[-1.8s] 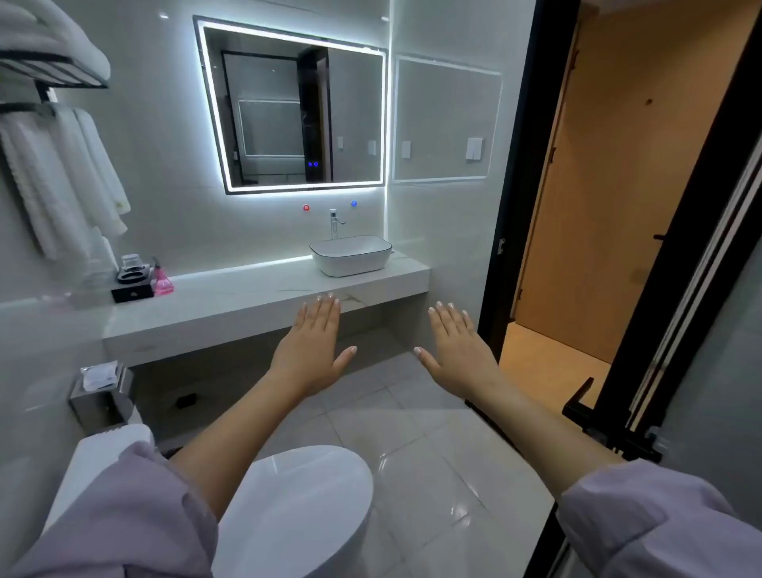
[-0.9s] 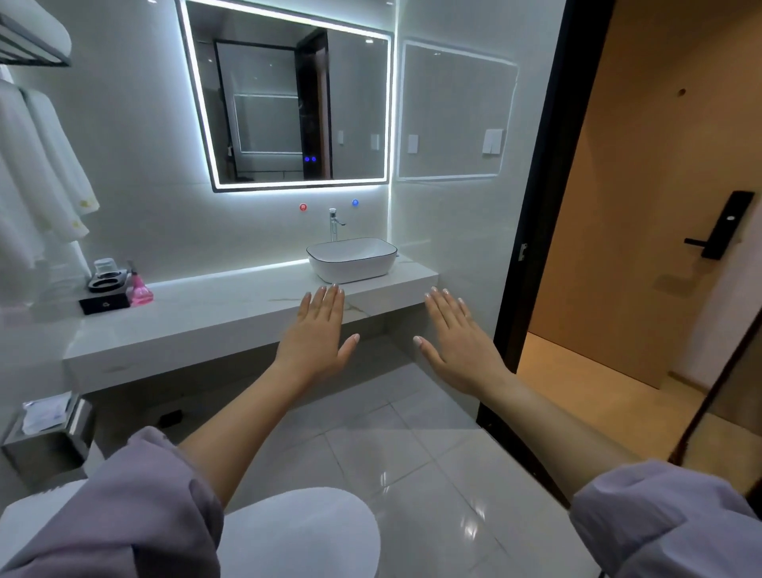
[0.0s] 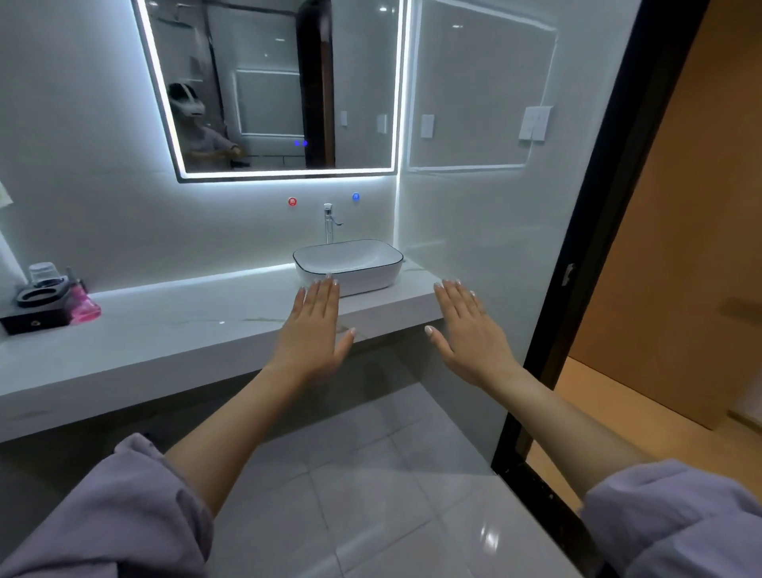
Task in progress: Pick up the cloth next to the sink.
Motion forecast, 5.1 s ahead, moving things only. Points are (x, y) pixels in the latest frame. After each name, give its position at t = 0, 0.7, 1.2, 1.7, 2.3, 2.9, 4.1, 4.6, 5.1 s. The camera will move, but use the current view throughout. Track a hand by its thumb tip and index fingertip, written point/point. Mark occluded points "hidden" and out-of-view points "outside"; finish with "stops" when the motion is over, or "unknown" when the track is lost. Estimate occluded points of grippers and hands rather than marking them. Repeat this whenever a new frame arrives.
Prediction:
left hand: (354, 324)/(334, 276) (421, 268)/(400, 238) (392, 240)/(375, 218) (370, 222)/(356, 203) (368, 215)/(355, 199) (365, 217)/(353, 203) (381, 244)/(373, 237) (385, 256)/(384, 255) (383, 260)/(380, 259)
right hand: (429, 323)/(442, 279) (462, 265)/(462, 237) (424, 241)/(425, 218) (404, 222)/(406, 205) (387, 216)/(387, 202) (381, 220)/(382, 208) (390, 253)/(396, 247) (389, 260)/(399, 254) (390, 263)/(398, 262)

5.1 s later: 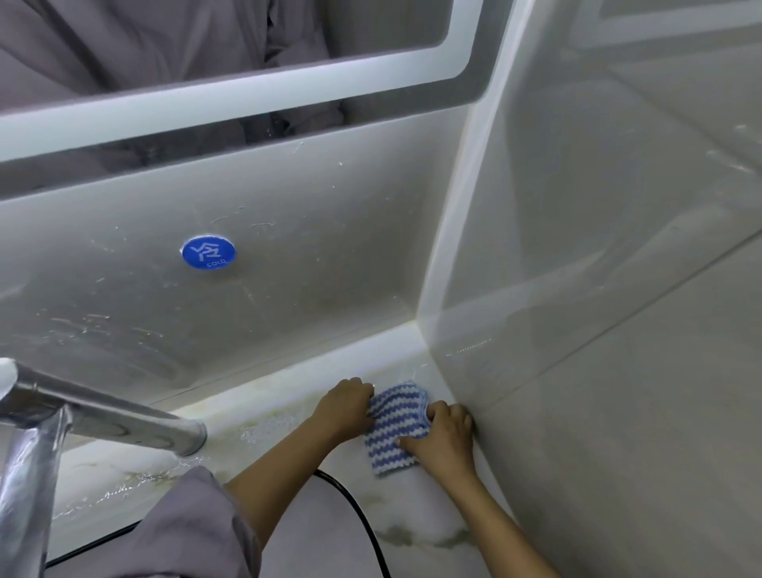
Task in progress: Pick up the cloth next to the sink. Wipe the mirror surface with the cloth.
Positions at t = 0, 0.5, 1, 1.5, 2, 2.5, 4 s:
blue and white striped cloth: (398, 427) (396, 412) (350, 510) outside hidden hidden hidden
left hand: (373, 413)/(366, 404) (375, 398)/(370, 389) (310, 480)/(321, 458) outside unknown
right hand: (396, 439)/(424, 417) (401, 406)/(404, 397) (365, 512)/(357, 463) outside outside unknown

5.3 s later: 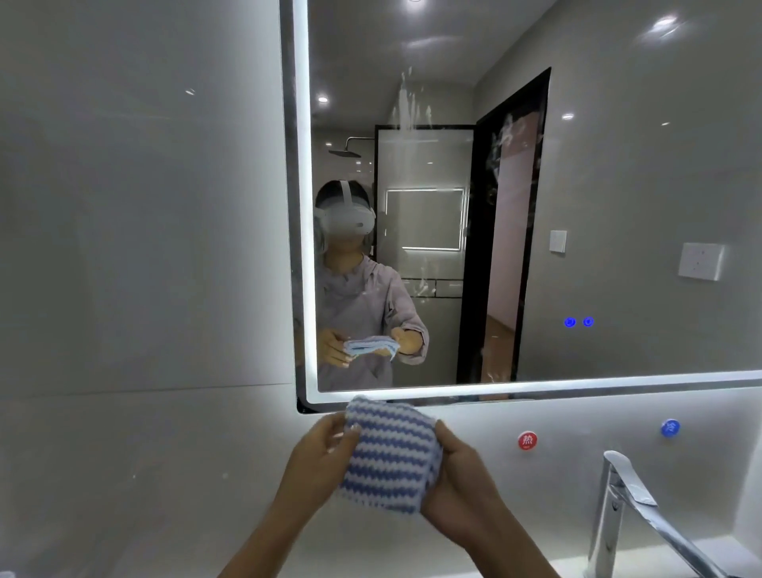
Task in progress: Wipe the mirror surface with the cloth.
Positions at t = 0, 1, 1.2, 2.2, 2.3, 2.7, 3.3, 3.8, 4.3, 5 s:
blue and white striped cloth: (389, 455) (422, 327) (420, 328) (389, 372) (381, 378) (373, 367) (363, 271) (373, 368) (368, 341) (329, 259)
left hand: (356, 422)/(357, 415) (321, 412)/(303, 343) (322, 407)/(303, 340) stops
right hand: (427, 422)/(384, 435) (396, 340)/(417, 315) (396, 349)/(401, 319) (367, 394)/(362, 357) (361, 398)/(355, 364) (351, 383)/(342, 352) (338, 288)/(336, 250) (351, 387)/(344, 354) (345, 356)/(337, 323) (300, 276)/(301, 237)

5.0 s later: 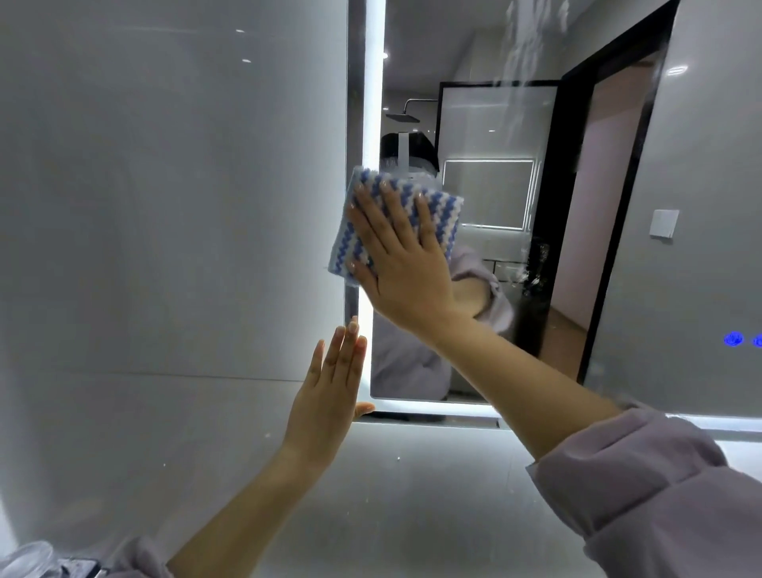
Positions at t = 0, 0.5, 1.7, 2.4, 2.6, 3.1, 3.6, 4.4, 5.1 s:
blue and white striped cloth: (396, 231) (380, 271) (383, 266) (389, 153) (390, 159) (383, 250) (382, 222) (423, 260) (445, 398)
right hand: (357, 252)/(361, 199) (343, 293)/(343, 241) (345, 290)/(347, 235) (345, 174)/(353, 108) (342, 186)/(358, 119) (341, 279)/(350, 217) (342, 250)/(338, 187) (381, 285)/(392, 226) (413, 413)/(413, 367)

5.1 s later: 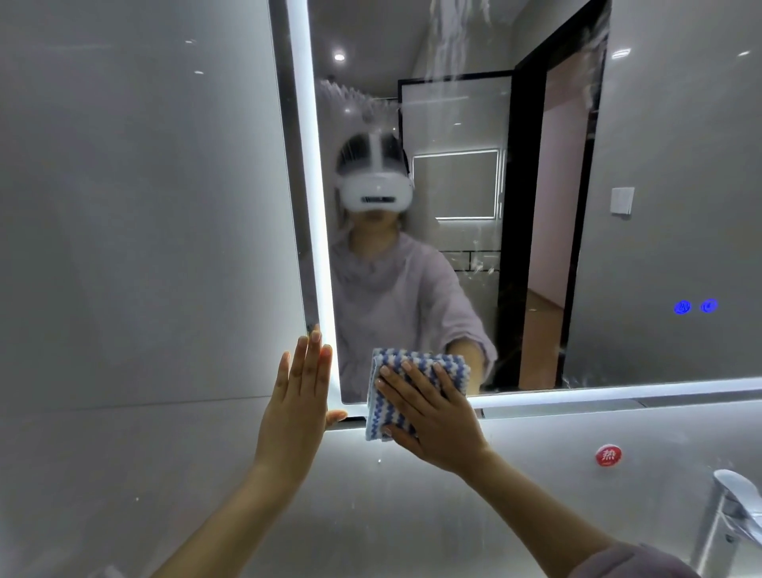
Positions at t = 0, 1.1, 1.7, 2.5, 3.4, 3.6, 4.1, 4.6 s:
blue and white striped cloth: (417, 394) (482, 185) (478, 276) (480, 319) (576, 223) (566, 230) (468, 320) (458, 332)
left hand: (346, 417)/(317, 340) (349, 409)/(316, 339) (348, 415)/(319, 339) (372, 253)/(319, 187) stops
right hand: (388, 414)/(382, 368) (441, 207)/(460, 142) (439, 298)/(454, 242) (446, 341)/(454, 287) (546, 231)/(583, 178) (536, 229)/(575, 188) (432, 331)/(463, 284) (424, 346)/(453, 299)

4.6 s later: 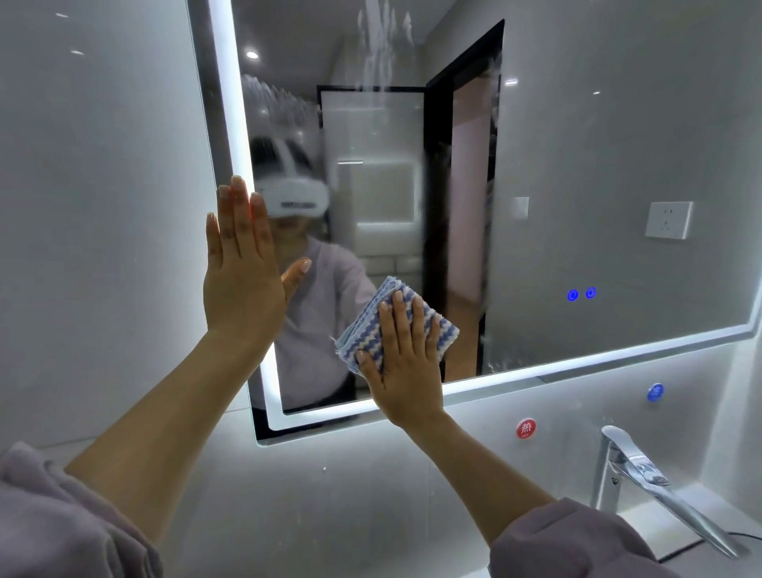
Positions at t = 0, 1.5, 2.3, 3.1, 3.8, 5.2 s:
blue and white striped cloth: (396, 330) (520, 338) (444, 353) (552, 331) (505, 326) (556, 249)
right hand: (364, 347)/(390, 299) (498, 359)/(496, 316) (421, 377)/(419, 329) (527, 350)/(531, 304) (468, 342)/(485, 294) (529, 255)/(534, 216)

